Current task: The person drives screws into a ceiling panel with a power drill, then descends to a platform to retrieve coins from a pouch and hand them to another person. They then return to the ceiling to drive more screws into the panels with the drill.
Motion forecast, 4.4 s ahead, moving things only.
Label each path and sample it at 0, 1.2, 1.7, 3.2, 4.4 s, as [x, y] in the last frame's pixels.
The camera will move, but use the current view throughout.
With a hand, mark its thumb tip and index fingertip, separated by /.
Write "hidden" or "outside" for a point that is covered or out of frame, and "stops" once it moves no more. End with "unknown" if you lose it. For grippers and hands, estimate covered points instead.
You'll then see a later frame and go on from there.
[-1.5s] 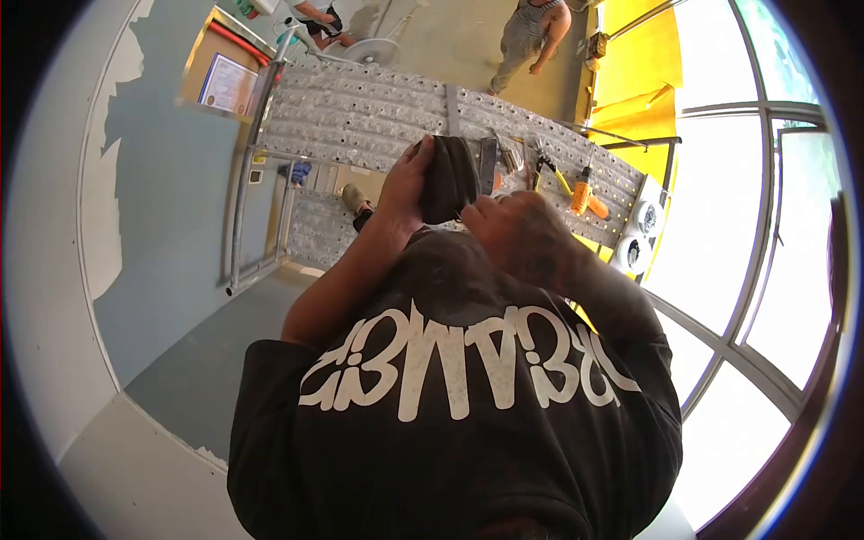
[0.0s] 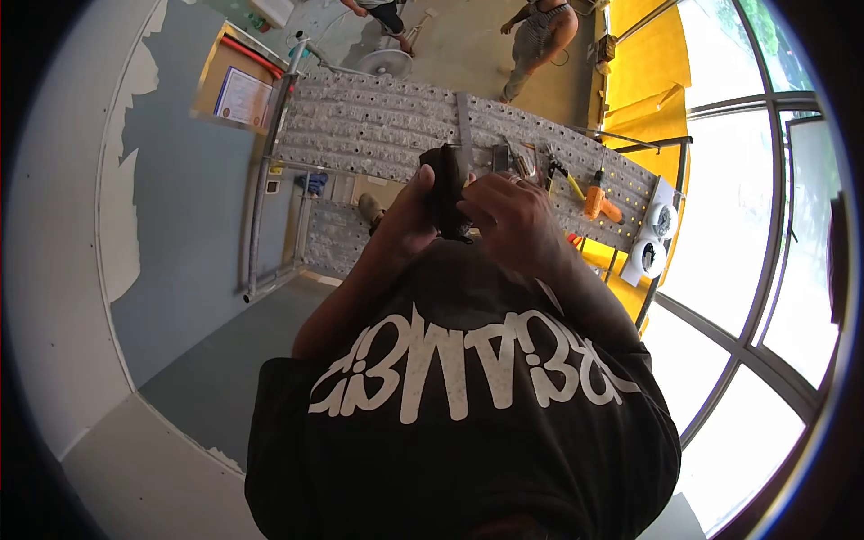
dark zippered coin pouch: [447, 189] [464, 190] [465, 193] [473, 195] [480, 192]
left hand: [415, 163]/[458, 166] [465, 193]/[465, 156] [464, 199]/[469, 164] [471, 196]/[483, 185] [477, 193]/[493, 180]
right hand: [468, 206]/[471, 194] [485, 196]/[491, 172] [494, 211]/[491, 190] [494, 195]/[490, 181] [504, 206]/[510, 186]

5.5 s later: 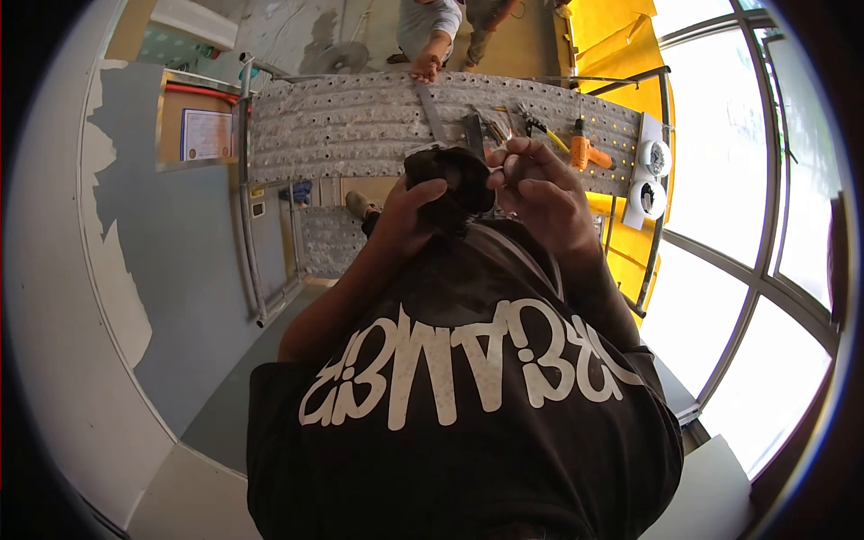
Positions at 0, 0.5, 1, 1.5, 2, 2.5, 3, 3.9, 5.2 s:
dark zippered coin pouch: [450, 186] [448, 185] [437, 185] [439, 182] [432, 191] [442, 192] [449, 191] [464, 194] [463, 182]
handful of coins: [513, 167] [501, 182] hidden hidden hidden hidden hidden [496, 186] [519, 154]
left hand: [441, 183]/[457, 164] [437, 186]/[452, 168] [431, 184]/[440, 166] [437, 183]/[445, 162] [447, 218]/[450, 184] [439, 190]/[453, 173] [447, 191]/[459, 173] [454, 193]/[464, 171] [451, 176]/[466, 161]
right hand: [531, 182]/[510, 146] [536, 150]/[504, 157] [470, 183]/[478, 184] [475, 183]/[471, 164] [459, 197]/[436, 141] [457, 182]/[462, 162] [481, 188]/[488, 184] [507, 187]/[510, 190] [540, 150]/[522, 138]

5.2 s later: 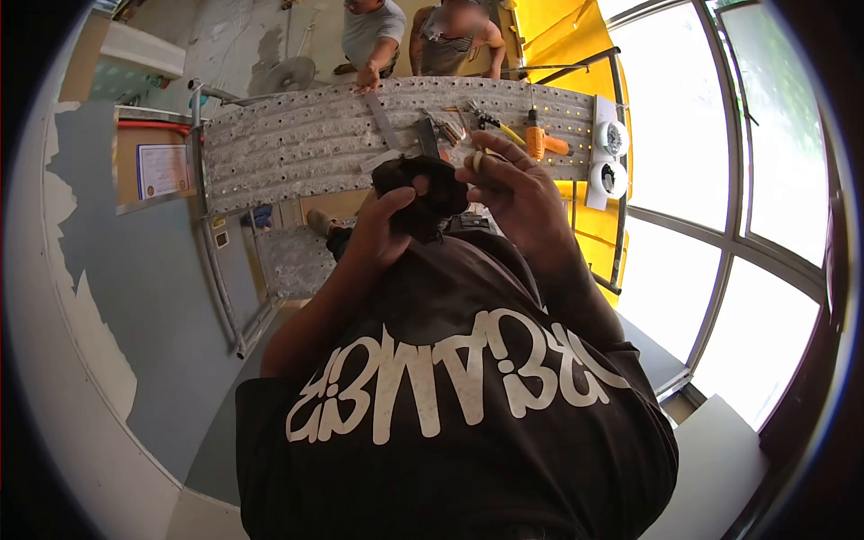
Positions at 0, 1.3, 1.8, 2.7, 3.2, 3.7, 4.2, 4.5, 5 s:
dark zippered coin pouch: [421, 194] [398, 184] [384, 193] [304, 215] [291, 217] [303, 216] [343, 189] [368, 184] [416, 250]
handful of coins: [475, 159] hidden [417, 112] hidden hidden hidden hidden hidden hidden
left hand: [409, 190]/[422, 172] [396, 182]/[401, 166] [371, 196]/[377, 175] [295, 221]/[302, 206] [283, 221]/[291, 209] [290, 220]/[304, 204] [283, 202]/[326, 156] [318, 191]/[371, 138] [396, 244]/[421, 198]
right hand: [497, 153]/[477, 143] [411, 176]/[419, 171] [423, 112]/[428, 116] [360, 54]/[357, 57] [346, 67]/[348, 66] [359, 71]/[360, 70] [404, 193]/[402, 185] [421, 224]/[410, 207] [443, 206]/[421, 193]

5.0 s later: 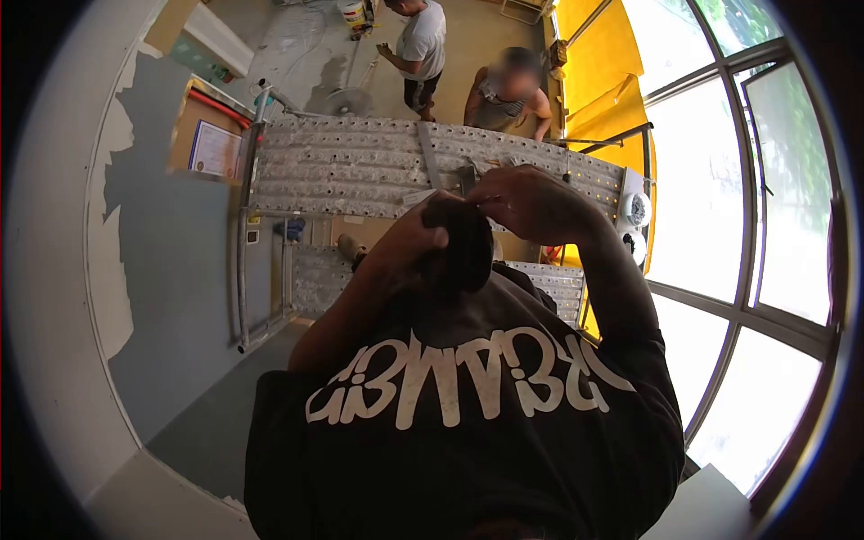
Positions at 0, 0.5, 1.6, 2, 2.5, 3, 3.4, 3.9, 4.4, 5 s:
dark zippered coin pouch: [458, 244] [438, 225] [346, 199] [233, 222] [372, 197] [400, 197] [391, 162] [417, 128] [472, 95] [513, 99]
left hand: [446, 228]/[468, 206] [423, 183]/[436, 181] [297, 154]/[355, 139] [190, 207]/[223, 146] [345, 175]/[368, 165] [368, 183]/[389, 169] [363, 148]/[385, 136] [375, 122]/[396, 114] [402, 176]/[387, 173] [402, 156]/[386, 170]
right hand: [487, 211]/[470, 199] [498, 249]/[499, 238] [451, 223]/[462, 213] [457, 206]/[461, 206] [419, 160]/[405, 152] [412, 181]/[421, 163] [385, 199]/[412, 144] [421, 139]/[433, 118] [473, 100]/[480, 97] [512, 100]/[519, 100]

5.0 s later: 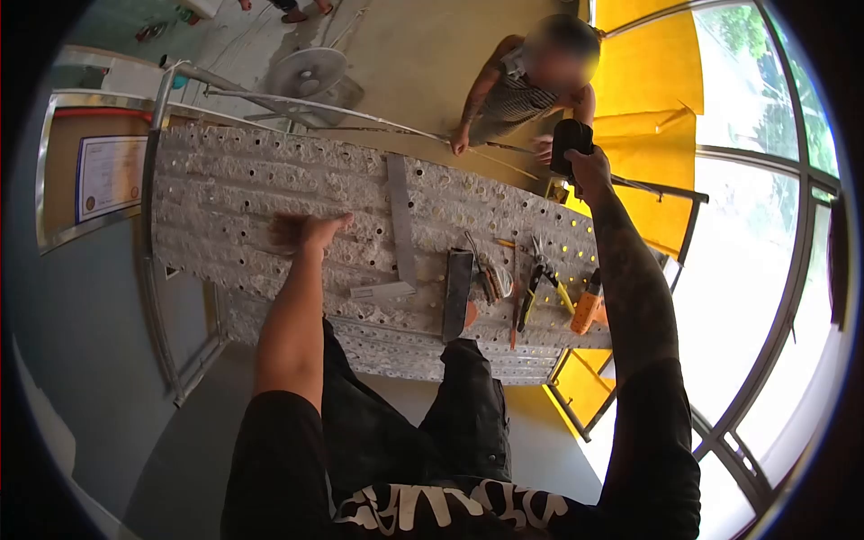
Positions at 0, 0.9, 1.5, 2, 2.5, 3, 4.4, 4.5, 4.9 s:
dark zippered coin pouch: [571, 147] [572, 97] hidden hidden hidden hidden hidden hidden hidden
orange hacksaw blade: [516, 293] [516, 293] [516, 293] hidden hidden hidden outside outside [228, 538]
left hand: [355, 215]/[331, 224] [348, 214]/[293, 220] [335, 208]/[273, 213] [326, 326]/[282, 321] [415, 506]/[401, 500] outside unknown
right hand: [570, 149]/[579, 149] [552, 97]/[574, 94] [592, 135]/[588, 127] [515, 336]/[518, 325] [506, 318]/[507, 303] [488, 353]/[489, 338] outside outside outside

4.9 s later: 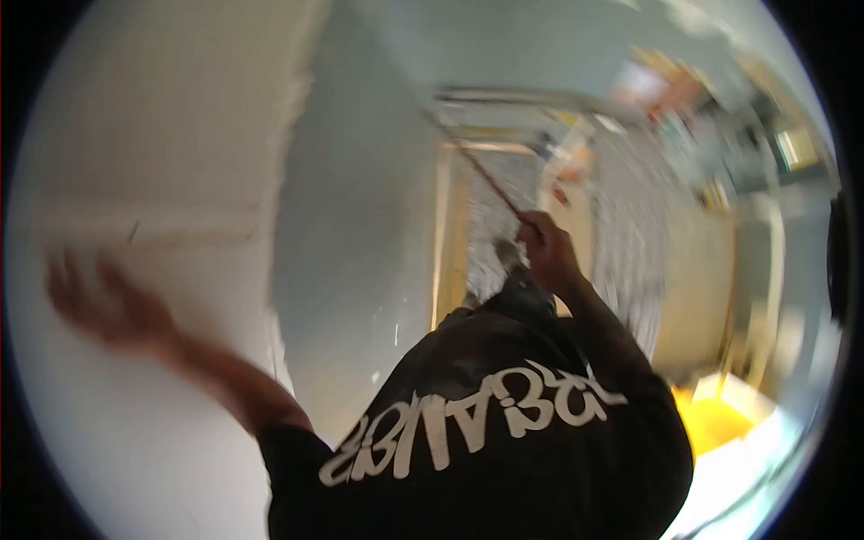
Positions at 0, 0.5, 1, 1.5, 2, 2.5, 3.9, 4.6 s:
orange hacksaw blade: [483, 173] [578, 370] [591, 416] [599, 447] stops
left hand: [97, 254]/[73, 251] [469, 276]/[473, 254] [552, 450]/[560, 442] [581, 480]/[581, 481] [551, 472]/[555, 471] [551, 473]/[555, 474] [557, 485]/[558, 483] [567, 483]/[563, 485]
right hand: [527, 227]/[521, 219] [570, 408]/[569, 403] [595, 431]/[597, 428] [565, 469]/[570, 469] [524, 488]/[529, 487] [529, 491]/[536, 490] [552, 503]/[557, 502] [597, 452]/[604, 449]

